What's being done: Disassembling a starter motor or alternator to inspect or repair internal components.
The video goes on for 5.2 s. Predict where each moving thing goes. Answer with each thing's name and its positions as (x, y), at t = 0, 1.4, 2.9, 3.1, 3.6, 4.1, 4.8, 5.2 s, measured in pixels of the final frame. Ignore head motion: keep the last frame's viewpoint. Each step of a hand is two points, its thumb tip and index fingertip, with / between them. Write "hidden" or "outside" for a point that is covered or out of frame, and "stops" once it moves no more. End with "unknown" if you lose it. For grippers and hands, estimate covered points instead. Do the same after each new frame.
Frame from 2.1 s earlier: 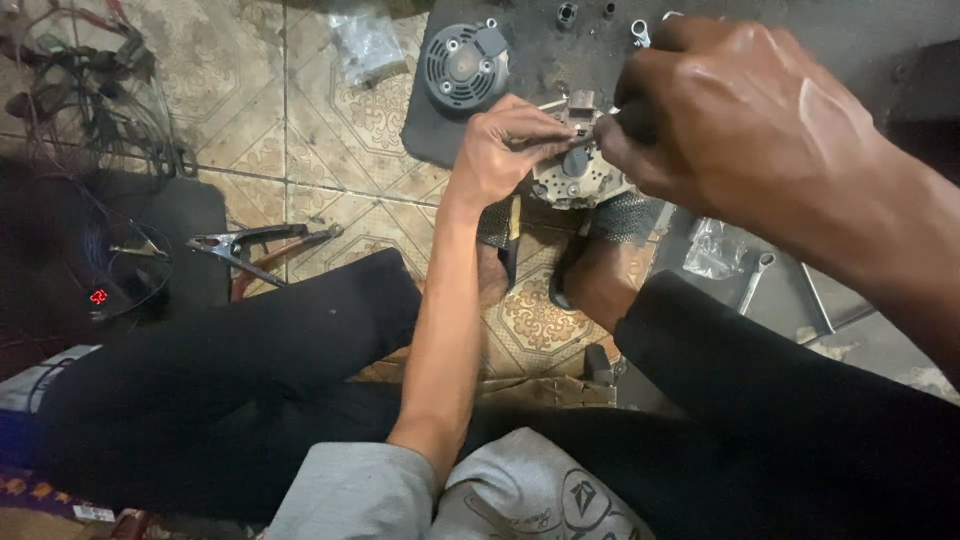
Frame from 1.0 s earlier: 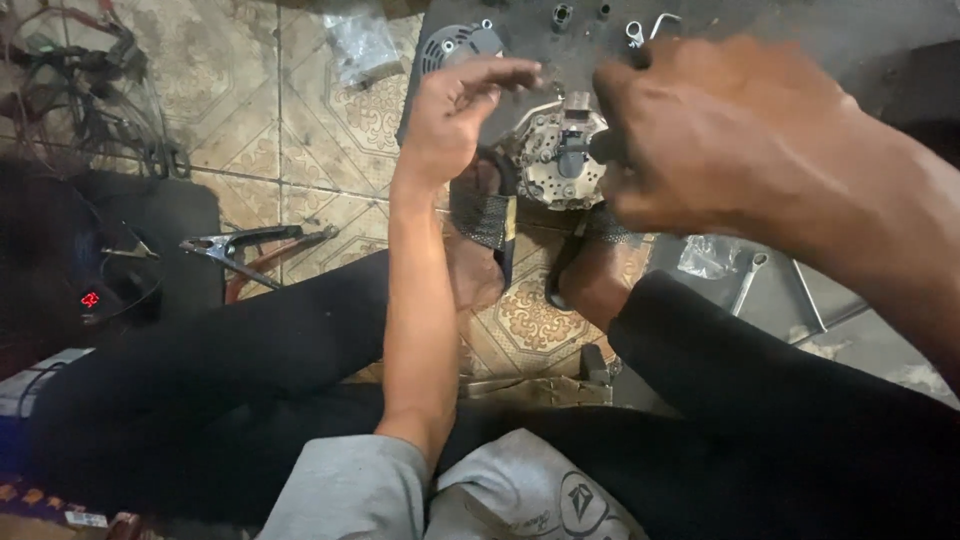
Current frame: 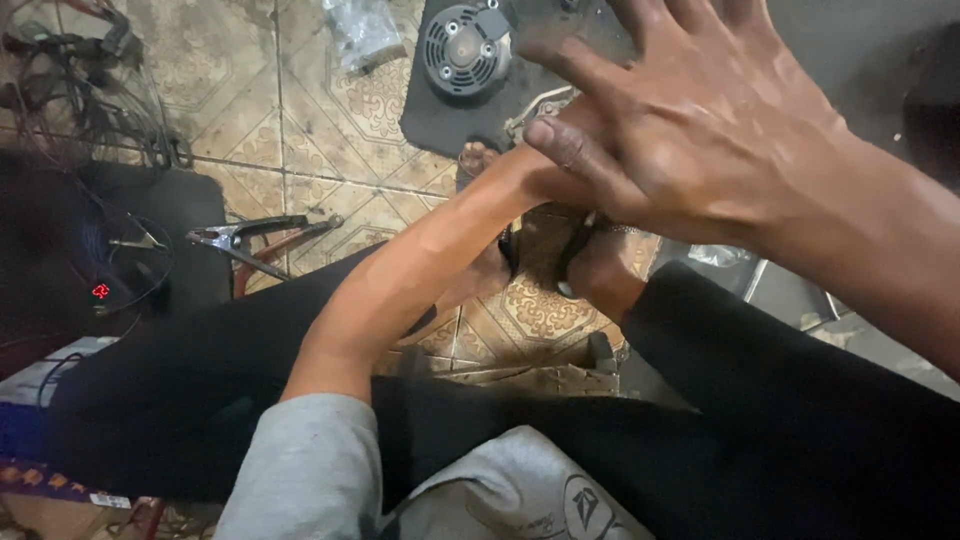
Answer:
silver alternator body: (566, 163) (566, 163) (566, 163) (566, 163) (566, 163) (566, 163) (566, 163) (586, 147)
black-handled screwdriver: hidden hidden hidden hidden hidden (695, 5) (860, 20) (794, 97)
left hand: (628, 191)/(635, 111) (543, 158)/(560, 125) (541, 157)/(568, 124) (539, 159)/(568, 120) (540, 149)/(564, 123) (540, 80)/(537, 71) (538, 53)/(545, 13) (571, 224)/(547, 95)
right hand: (537, 152)/(541, 42) (607, 126)/(569, 73) (575, 139)/(594, 90) (617, 154)/(573, 79) (586, 125)/(607, 104) (597, 176)/(598, 159) (827, 127)/(867, 68) (786, 150)/(815, 119)

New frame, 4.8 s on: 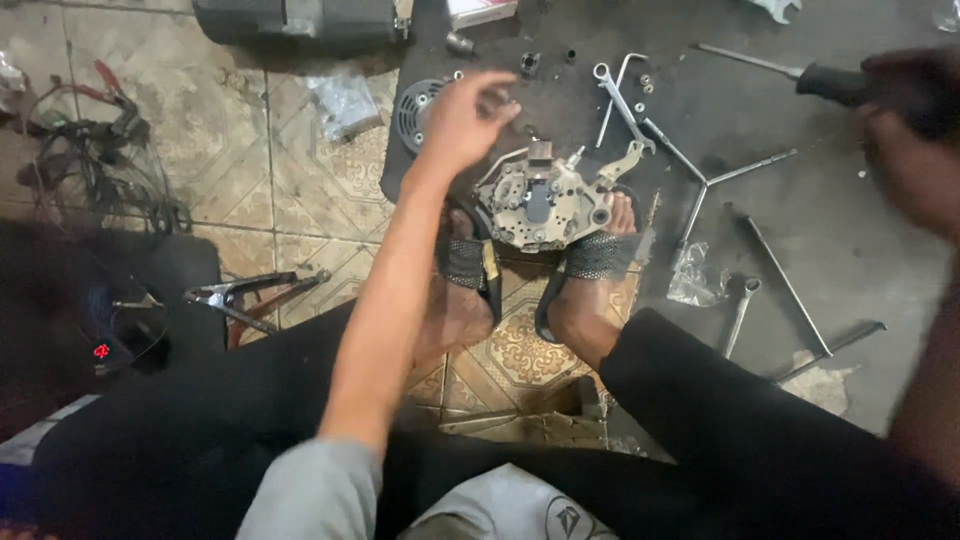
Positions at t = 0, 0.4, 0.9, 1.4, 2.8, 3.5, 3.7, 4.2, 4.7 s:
silver alternator body: (542, 204) (553, 202) (568, 193) stops
black-handled screwdriver: (802, 77) (761, 139) (750, 146) (751, 151) (750, 153) (749, 154) (750, 155) (746, 159) (738, 157)
small gray brush holder: (537, 202) (537, 202) (554, 204) (555, 200) (575, 238) (584, 243) (580, 244) (520, 114) (555, 98)
left hand: (516, 114)/(519, 80) (554, 269)/(523, 153) (564, 213)/(537, 196) (566, 209)/(541, 198) (553, 232)/(585, 208) (560, 236)/(590, 209) (555, 234)/(582, 206) (529, 126)/(517, 101) (550, 111)/(559, 88)
right hand: (787, 171)/(815, 117) (760, 187)/(784, 159) (742, 202)/(768, 175) (739, 207)/(766, 184) (735, 206)/(764, 183) (733, 209)/(766, 186) (733, 210)/(766, 186) (730, 207)/(770, 188) (722, 204)/(751, 185)

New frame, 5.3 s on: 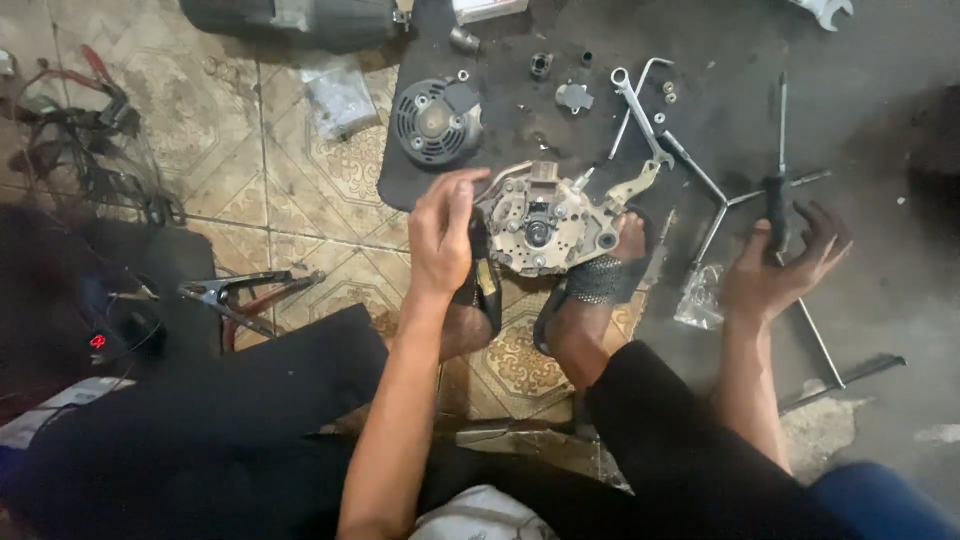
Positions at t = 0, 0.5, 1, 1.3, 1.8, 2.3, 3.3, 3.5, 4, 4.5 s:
silver alternator body: (545, 225) (542, 229) (547, 228) (545, 227) (547, 223) (544, 224) (561, 211) (556, 219) (573, 213) (598, 225)
left hand: (465, 187)/(491, 178) (463, 190)/(498, 187) (441, 194)/(481, 185) (418, 186)/(464, 181) (416, 188)/(463, 180) (402, 179)/(452, 185) (355, 216)/(397, 203) (385, 203)/(415, 190) (509, 238)/(505, 215) (544, 272)/(546, 246)
right hand: (759, 227)/(792, 206) (604, 240)/(617, 226) (607, 239)/(626, 224) (605, 239)/(635, 199) (603, 241)/(635, 202) (602, 241)/(631, 200) (621, 235)/(648, 195) (617, 235)/(645, 192) (643, 189)/(642, 150) (649, 198)/(641, 166)

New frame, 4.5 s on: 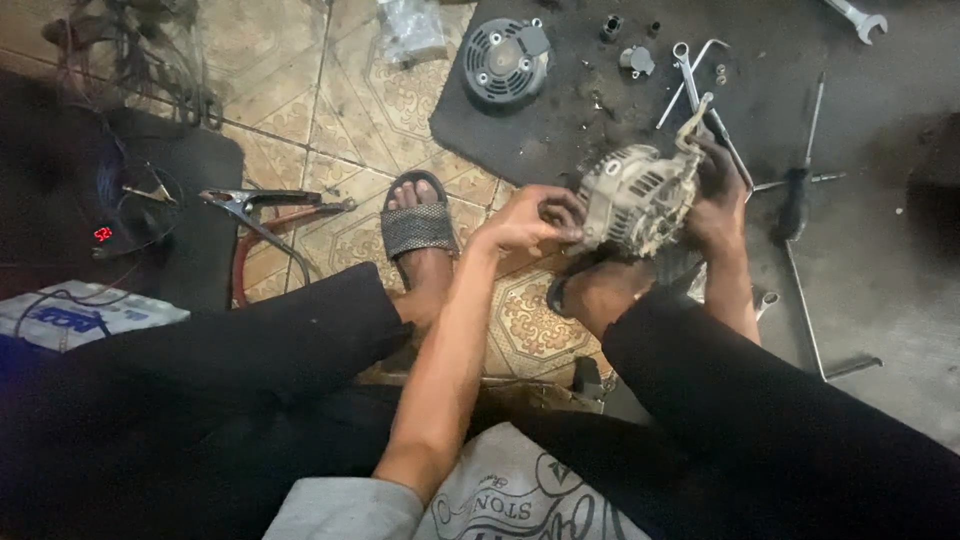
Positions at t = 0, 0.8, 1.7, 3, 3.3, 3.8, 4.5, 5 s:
silver alternator body: (638, 199) (616, 172) (606, 175) stops
left hand: (580, 239)/(582, 214) (544, 165)/(549, 165) (538, 151)/(533, 144) (562, 131)/(554, 143) (542, 116)/(560, 136) (540, 118)/(552, 140) (551, 118)/(552, 155) (546, 126)/(550, 156)
right hand: (683, 183)/(684, 149) (685, 176)/(688, 132) (673, 189)/(690, 148) (685, 189)/(684, 181) (690, 192)/(686, 187) (688, 189)/(684, 187) (711, 178)/(677, 182) (678, 179)/(662, 186)

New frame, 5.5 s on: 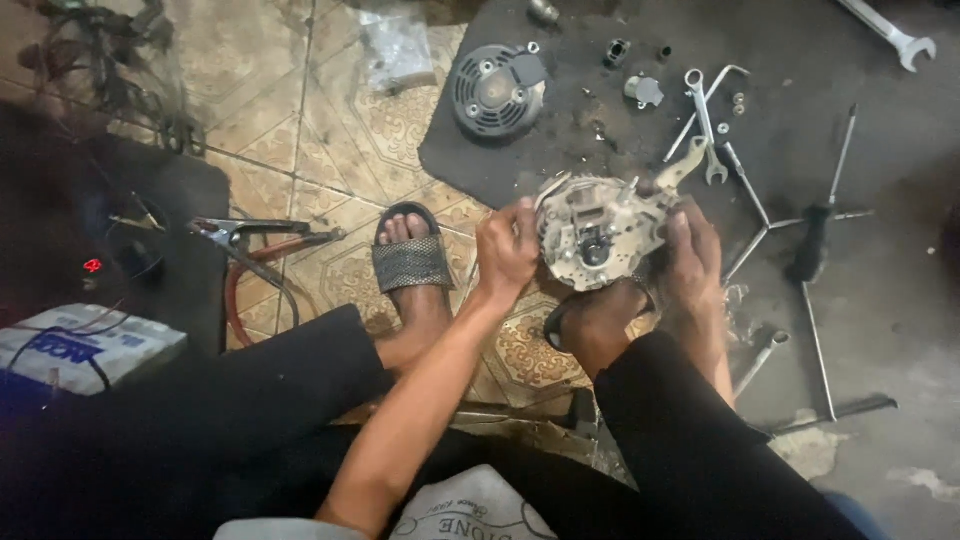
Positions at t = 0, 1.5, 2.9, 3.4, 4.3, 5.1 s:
silver alternator body: (598, 233) (621, 236) (638, 194) (655, 229) (644, 254) (647, 259)
silver combination wrench: (703, 123) (703, 123) (703, 123) (703, 123) (703, 123) (744, 154)
left hand: (524, 201)/(536, 238) (559, 199)/(551, 217) outside (645, 300)/(644, 202) (615, 297)/(667, 214) (606, 303)/(659, 212)
right hand: (681, 220)/(660, 224) (710, 242)/(680, 238) (758, 382)/(754, 366) (696, 262)/(697, 252) (693, 303)/(705, 292) (746, 201)/(771, 192)

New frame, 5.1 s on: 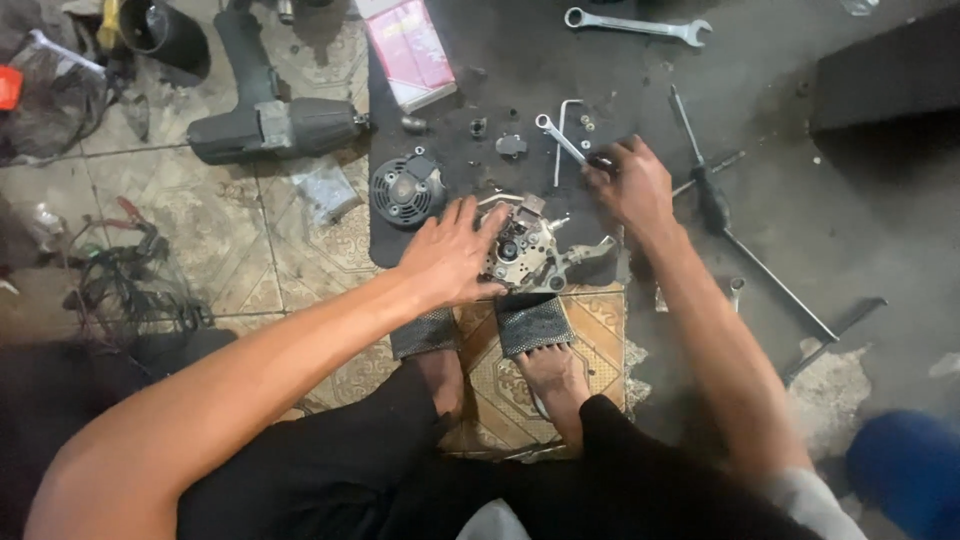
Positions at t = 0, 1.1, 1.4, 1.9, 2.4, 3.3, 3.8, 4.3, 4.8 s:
silver combination wrench: (570, 147) (597, 204) (596, 206) (650, 228) (633, 261) stops
Y-shaped socket wrench: (677, 191) (677, 191) (677, 191) (677, 191) (677, 191) (680, 217) (694, 220) (679, 209) (681, 202)
right hand: (584, 177)/(600, 163) (606, 249)/(613, 208) (611, 241)/(630, 203) (649, 258)/(648, 241) (741, 297)/(759, 282) (692, 225)/(674, 221) (668, 217)/(675, 216) (658, 207)/(663, 209) (652, 202)/(662, 208)

